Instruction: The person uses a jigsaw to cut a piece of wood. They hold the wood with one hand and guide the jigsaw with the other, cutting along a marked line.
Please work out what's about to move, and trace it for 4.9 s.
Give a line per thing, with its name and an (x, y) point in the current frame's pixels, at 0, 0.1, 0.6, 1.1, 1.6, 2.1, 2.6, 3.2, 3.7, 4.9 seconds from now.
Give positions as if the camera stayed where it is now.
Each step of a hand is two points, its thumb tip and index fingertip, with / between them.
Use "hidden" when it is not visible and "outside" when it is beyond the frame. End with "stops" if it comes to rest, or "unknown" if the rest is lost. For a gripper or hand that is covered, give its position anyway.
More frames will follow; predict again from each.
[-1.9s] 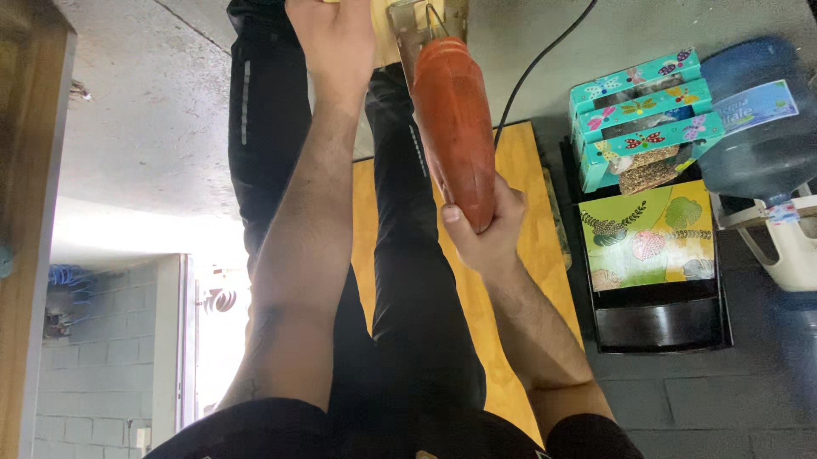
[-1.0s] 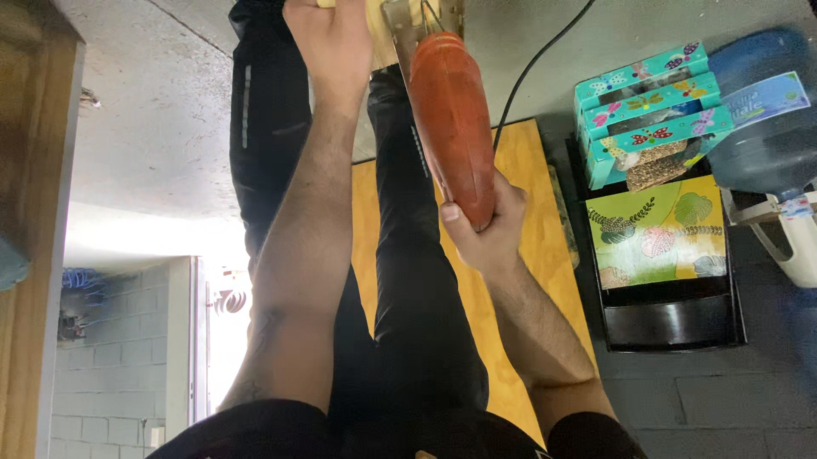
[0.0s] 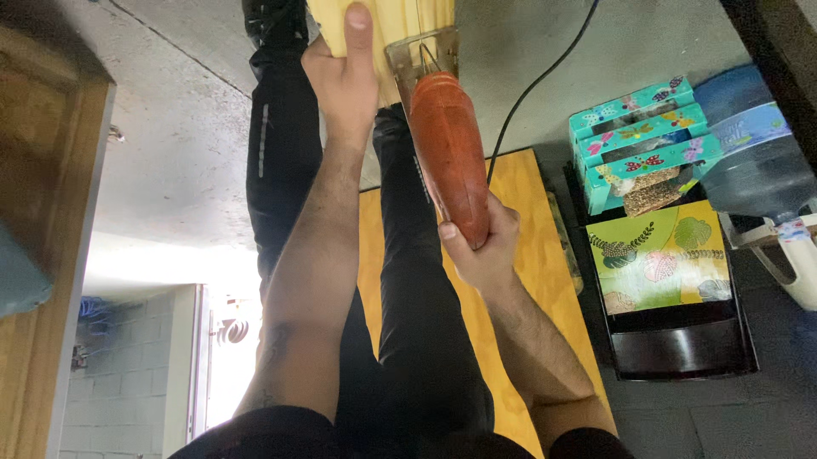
pine plank with marked line: (393, 26) (392, 24) (388, 10) (388, 7) (388, 2) (386, 1) outside outside outside outside
left hand: (360, 22)/(348, 77) (359, 20)/(363, 67) (362, 19)/(361, 63) (360, 19)/(356, 73) (361, 20)/(355, 76) (361, 20)/(367, 56) (361, 21)/(358, 71) (361, 20)/(350, 77) (359, 20)/(368, 48) (363, 22)/(373, 60)
right hand: (445, 232)/(453, 221) (445, 230)/(454, 223) (444, 227)/(455, 221) (446, 229)/(454, 214) (444, 225)/(454, 216) (447, 225)/(456, 215) (444, 224)/(454, 220) (445, 222)/(456, 217) (444, 222)/(453, 212) (445, 213)/(452, 203)

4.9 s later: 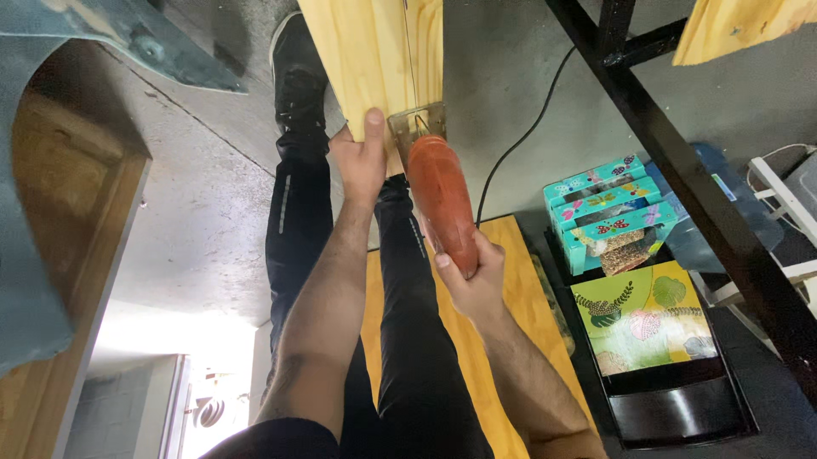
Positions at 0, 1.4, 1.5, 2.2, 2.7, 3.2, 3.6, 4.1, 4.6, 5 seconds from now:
orange jigsaw: (439, 193) (437, 185) (438, 186) (438, 183) (439, 182) (440, 181) (440, 181) (439, 177) stops

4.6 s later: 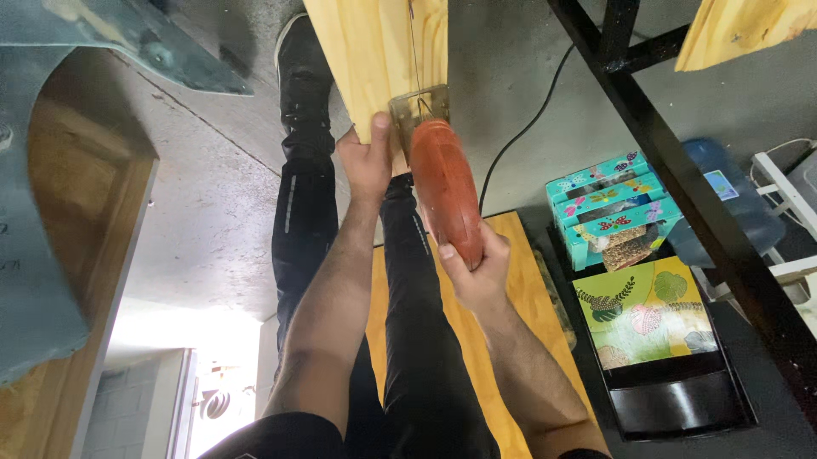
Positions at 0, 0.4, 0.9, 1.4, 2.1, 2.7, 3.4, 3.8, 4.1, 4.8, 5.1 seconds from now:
pine plank with marked line: (386, 56) (385, 55) (385, 53) (386, 51) (383, 46) (381, 44) (382, 41) (384, 41) stops

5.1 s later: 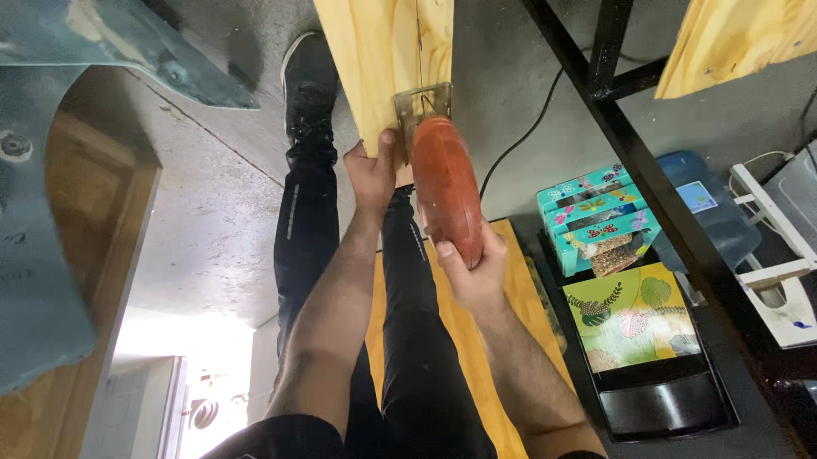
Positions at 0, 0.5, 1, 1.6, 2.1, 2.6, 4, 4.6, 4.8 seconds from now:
orange jigsaw: (444, 177) (444, 173) (451, 174) (455, 228) (477, 265) (467, 194) (477, 163) stops
pine plank with marked line: (391, 56) (391, 53) (403, 56) (407, 97) (417, 112) (428, 80) (448, 46) stops
left hand: (392, 137)/(391, 162) (378, 136)/(385, 166) (380, 139)/(391, 170) (386, 166)/(407, 188) (423, 177)/(421, 200) (415, 95)/(413, 126) (386, 2)/(399, 41) (385, 8)/(394, 49) (385, 8)/(394, 50)
right hand: (446, 245)/(449, 242) (446, 244)/(451, 228) (454, 236)/(455, 233) (455, 269)/(458, 264) (484, 285)/(484, 297) (478, 218)/(474, 223) (483, 225)/(485, 237) stops

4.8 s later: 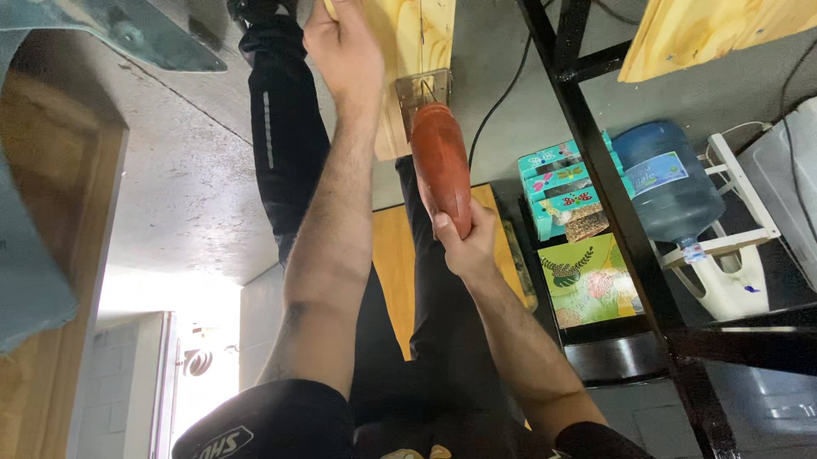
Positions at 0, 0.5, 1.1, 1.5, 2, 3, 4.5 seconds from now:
orange jigsaw: (439, 154) (439, 152) (437, 150) (435, 147) (434, 146) (433, 144) (431, 139)
pine plank with marked line: (406, 40) (406, 36) (404, 39) (401, 36) (399, 34) (397, 30) (393, 27)

